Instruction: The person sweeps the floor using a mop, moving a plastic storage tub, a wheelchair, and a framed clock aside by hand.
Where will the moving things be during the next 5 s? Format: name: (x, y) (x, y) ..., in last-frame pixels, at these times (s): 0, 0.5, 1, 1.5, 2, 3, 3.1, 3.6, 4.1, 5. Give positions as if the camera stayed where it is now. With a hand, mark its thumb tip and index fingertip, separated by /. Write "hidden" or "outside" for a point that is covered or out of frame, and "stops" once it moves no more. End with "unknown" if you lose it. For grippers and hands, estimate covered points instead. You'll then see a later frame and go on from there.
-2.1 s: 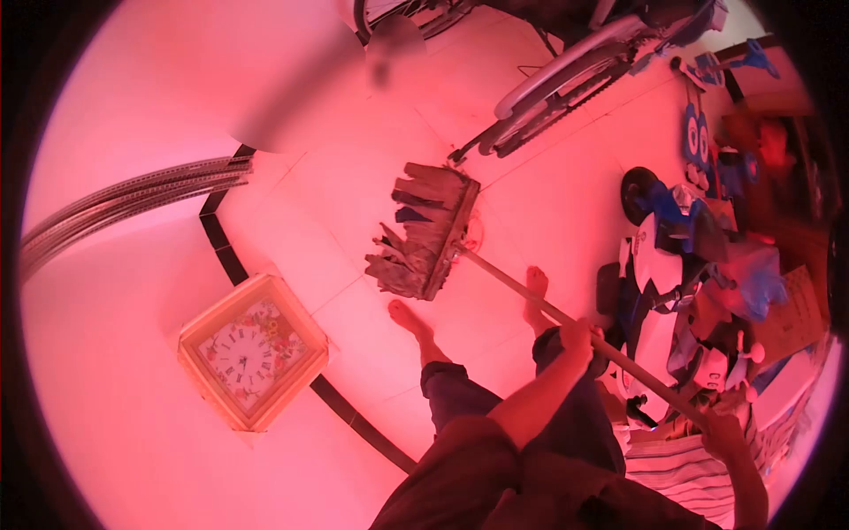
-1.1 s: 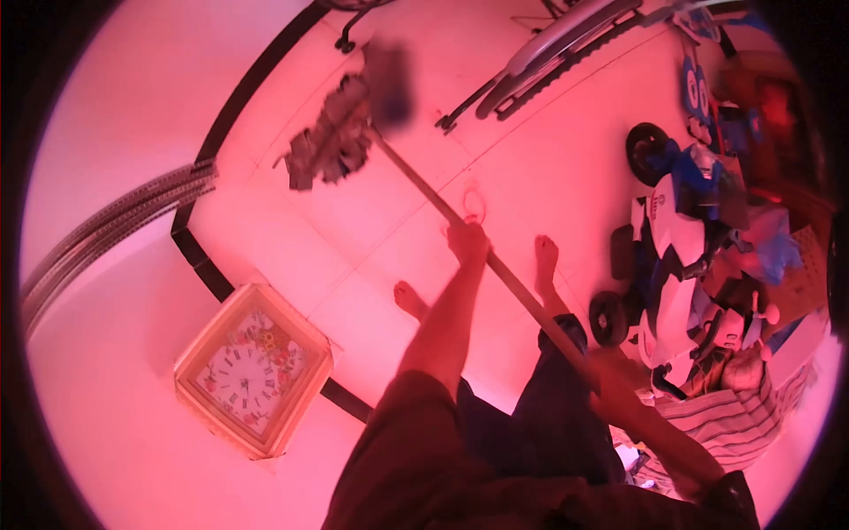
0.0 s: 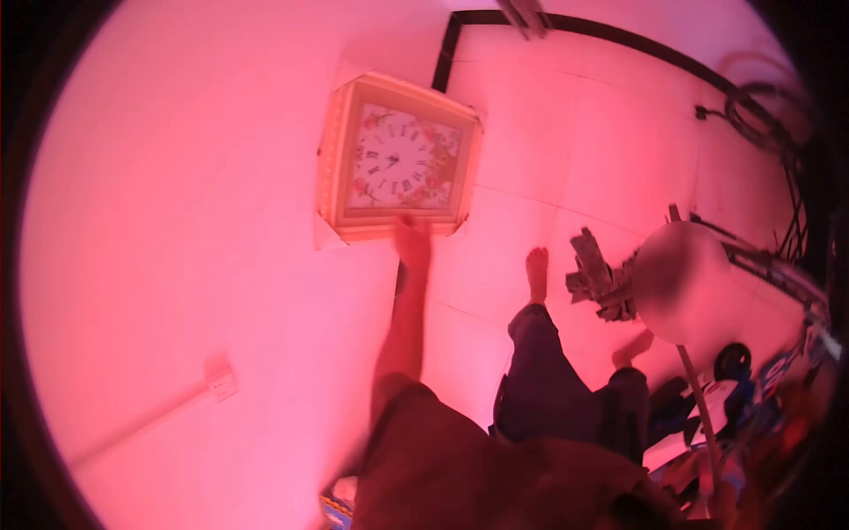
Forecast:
rag mop with wooden handle: (624, 294) (582, 265) (715, 399) (728, 387) (713, 252) (726, 220) (725, 222) (701, 258) (710, 418) (622, 210)
framed floral clock: (401, 160) (404, 163) (412, 167) (489, 76) (633, 24) (642, 15) (640, 13) (639, 6) (634, 19) (634, 19)
left hand: (427, 221)/(412, 218) (349, 178)/(329, 179) (375, 170)/(356, 156) (457, 16)/(448, 6) outside outside outside unknown
right hand: (712, 489)/(716, 482) (726, 476)/(731, 444) (724, 460)/(727, 458) (734, 443)/(738, 439) (729, 402)/(731, 402) (761, 345)/(758, 336) (759, 345)/(757, 338) (714, 382)/(715, 379) (705, 461)/(711, 450) outside

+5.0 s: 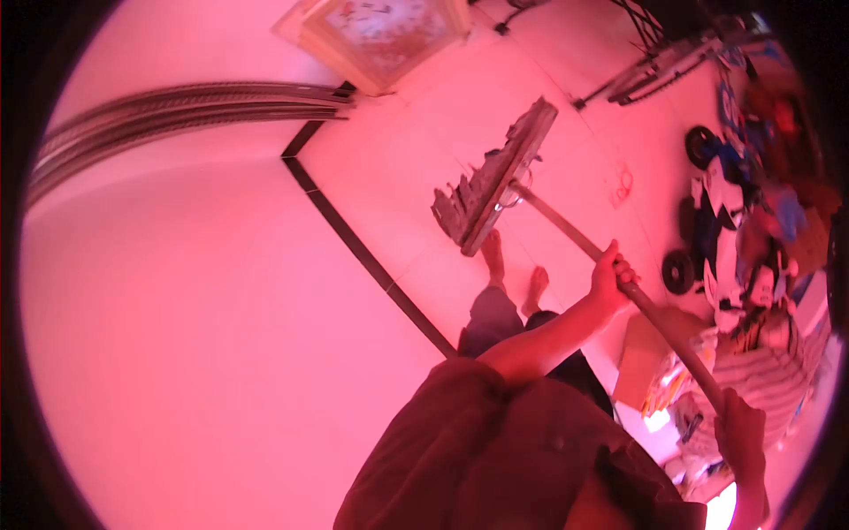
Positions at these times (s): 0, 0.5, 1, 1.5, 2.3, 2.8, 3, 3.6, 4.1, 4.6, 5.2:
rag mop with wooden handle: (547, 212) (381, 199) (323, 178) (403, 255) (381, 216) (418, 166) (474, 164) (664, 216) (670, 244) (692, 244) (694, 242)
left hand: (612, 234)/(615, 256) (416, 182)/(421, 197) (347, 141)/(349, 143) (437, 228)/(439, 234) (421, 183)/(426, 189) (454, 156)/(456, 158) (514, 168)/(518, 170) (674, 240)/(679, 251) (692, 283)/(690, 294) (695, 269)/(694, 279) (704, 275)/(704, 282)
right hand: (725, 421)/(732, 402) (781, 311)/(776, 284) (444, 71)/(437, 61) (555, 120)/(533, 116) (679, 162)/(664, 148) (619, 164)/(615, 157) (676, 215)/(671, 206) (772, 379)/(773, 370) (709, 465)/(710, 465) (673, 469)/(674, 468) (683, 469)/(684, 467)

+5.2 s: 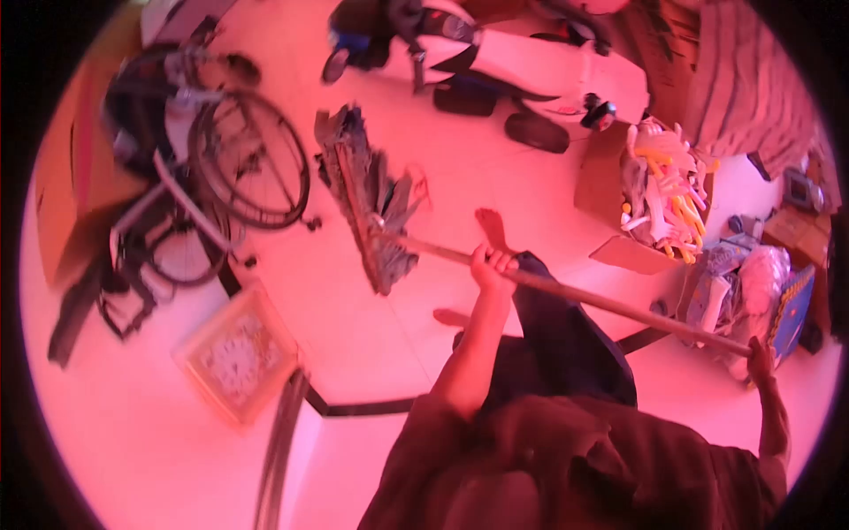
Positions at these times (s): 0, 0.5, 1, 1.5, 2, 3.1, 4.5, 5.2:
rag mop with wooden handle: (427, 248) (399, 328) (350, 429) (383, 405) (370, 291) (435, 364) (392, 276) (391, 323)
left hand: (482, 240)/(486, 255) (422, 327)/(431, 335) (367, 399)/(370, 400) (400, 367)/(403, 366) (411, 221)/(418, 220) (441, 327)/(447, 327) (381, 173)/(388, 168) (356, 215)/(363, 209)
right hand: (754, 350)/(754, 346) (772, 271)/(770, 265) (453, 420)/(440, 405) (424, 400)/(414, 388) (544, 137)/(494, 115) outside unknown

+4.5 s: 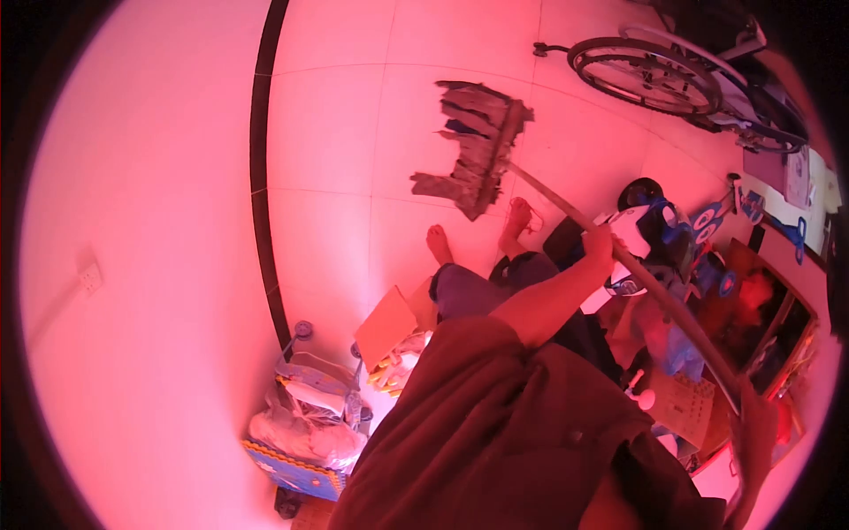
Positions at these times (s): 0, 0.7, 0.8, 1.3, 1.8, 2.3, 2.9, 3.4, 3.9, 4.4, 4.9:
rag mop with wooden handle: (536, 184) (465, 130) (423, 112) (259, 111) (260, 219) (280, 279) (257, 261) (237, 94) (330, 9) (488, 68) (453, 138)
left hand: (607, 220)/(609, 231) (615, 214)/(616, 224) (555, 179)/(557, 189) (314, 111)/(316, 117) (311, 211)/(313, 215) (311, 251)/(315, 260) (290, 249)/(294, 245) (282, 62)/(289, 61) (411, 19)/(418, 24) (569, 131)/(570, 147) (587, 225)/(585, 241)
right hand: (742, 423)/(744, 385) (729, 438)/(732, 429) (690, 420)/(694, 416) (348, 256)/(370, 237) (404, 294)/(409, 276) (455, 212)/(457, 201) (255, 183)/(249, 188) outside (545, 17)/outside (729, 431)/(747, 378) (700, 465)/(709, 457)

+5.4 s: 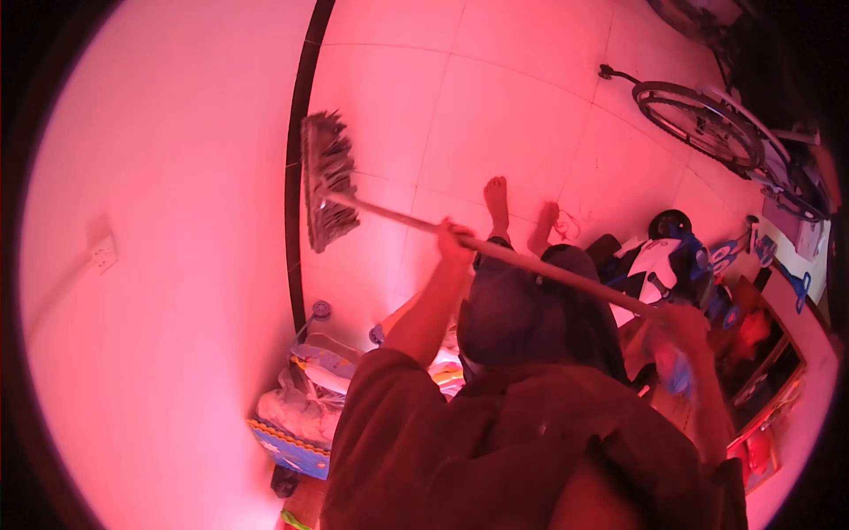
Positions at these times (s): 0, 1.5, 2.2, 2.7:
rag mop with wooden handle: (390, 215) (716, 260) (679, 268) (557, 302)
left hand: (447, 216)/(450, 228) (754, 330)/(751, 333) (745, 324)/(744, 332) (628, 300)/(627, 298)
right hand: (661, 325)/(665, 316) (767, 487)/(778, 469) unknown

